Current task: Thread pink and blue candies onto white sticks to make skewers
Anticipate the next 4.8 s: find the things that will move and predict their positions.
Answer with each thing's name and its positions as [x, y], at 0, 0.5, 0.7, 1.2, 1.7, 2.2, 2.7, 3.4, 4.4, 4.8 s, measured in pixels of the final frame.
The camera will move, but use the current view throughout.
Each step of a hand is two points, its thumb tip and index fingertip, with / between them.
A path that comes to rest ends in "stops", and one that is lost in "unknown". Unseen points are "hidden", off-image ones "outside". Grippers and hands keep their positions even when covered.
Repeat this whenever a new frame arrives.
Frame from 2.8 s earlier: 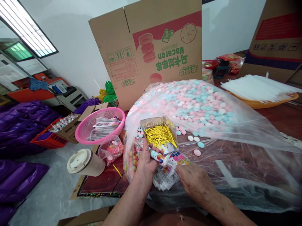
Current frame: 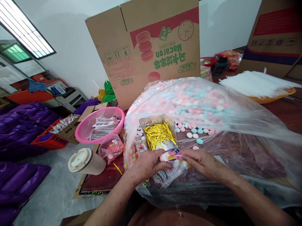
wrapped pastel candy skewer: [168, 156] [168, 155] [170, 158] [170, 160] [171, 162] [171, 177] [172, 177] [168, 177] [151, 166] [146, 163]
left hand: [169, 162]/[166, 154] [172, 157]/[173, 164] [171, 157]/[172, 163] [174, 161]/[177, 160] [177, 172]/[179, 159] [178, 162]/[178, 172] [180, 171]/[179, 177] [175, 170]/[176, 179] [172, 180]/[172, 180] [149, 160]/[149, 161]
right hand: [182, 157]/[182, 164] [172, 157]/[173, 164] [176, 154]/[178, 165] [176, 152]/[177, 156] [177, 168]/[173, 170] [181, 169]/[185, 176] [181, 173]/[190, 183] [177, 159]/[178, 164] [176, 180]/[179, 186] [162, 141]/[163, 147]

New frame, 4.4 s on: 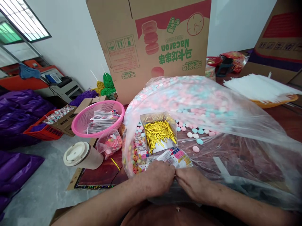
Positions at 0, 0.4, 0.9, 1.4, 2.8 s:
wrapped pastel candy skewer: [151, 165] [146, 161] [144, 164] [149, 160] [163, 179]
gold twist tie: hidden hidden [165, 135] [165, 136] [167, 165]
left hand: [171, 179]/[171, 179] [149, 158]/[149, 158] [149, 150]/[149, 151] [154, 147]/[153, 147] [169, 165]/[169, 165]
right hand: [176, 180]/[179, 185] [162, 140]/[163, 145] [168, 134]/[167, 139] [169, 137]/[167, 139] [168, 166]/[168, 171]

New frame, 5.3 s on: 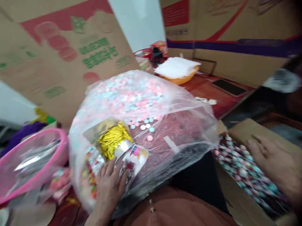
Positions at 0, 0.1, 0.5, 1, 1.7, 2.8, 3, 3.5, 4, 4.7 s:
stack of printed clear wrappers: [132, 161] [129, 165] [135, 165] [128, 166] [133, 160] [108, 149] [109, 145] [109, 150] stops
small stack of printed wrappers: [96, 160] [96, 160] [96, 160] [96, 160] hidden [109, 145] hidden hidden hidden hidden
gold twist tie: [72, 201] [72, 201] [72, 201] [72, 201] [72, 201] [72, 201] [72, 201] [72, 201] [72, 201] [76, 206]
gold twist tie: hidden hidden hidden hidden [125, 180] [125, 180] [125, 180] [125, 180] [125, 177] [124, 173]
left hand: [124, 171]/[123, 164] [119, 176]/[118, 169] [135, 172]/[124, 167] [135, 174]/[135, 163] unknown
right hand: [245, 141]/[240, 137] [216, 138]/[210, 131] [151, 155]/[149, 150] [140, 173]/[126, 168] [134, 165]/[133, 162] [116, 147]/[113, 142] [111, 144]/[108, 139] [122, 129]/[127, 124] [123, 178]/[125, 183] [125, 165]/[124, 167]

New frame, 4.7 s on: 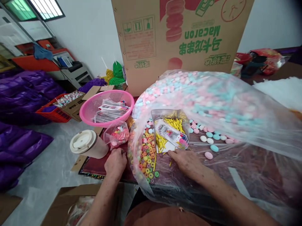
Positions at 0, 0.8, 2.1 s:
stack of printed clear wrappers: [172, 134] [172, 134] [179, 136]
box of gold twist ties: [170, 131] [170, 131] [178, 133]
left hand: [125, 152]/[125, 154] [123, 154]/[123, 154] [161, 133]/[155, 120]

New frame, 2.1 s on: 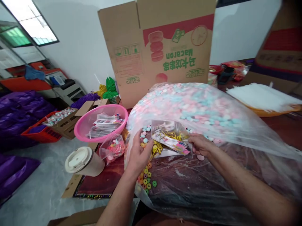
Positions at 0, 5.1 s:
left hand: [155, 141]/[149, 130] [120, 167]/[123, 167]

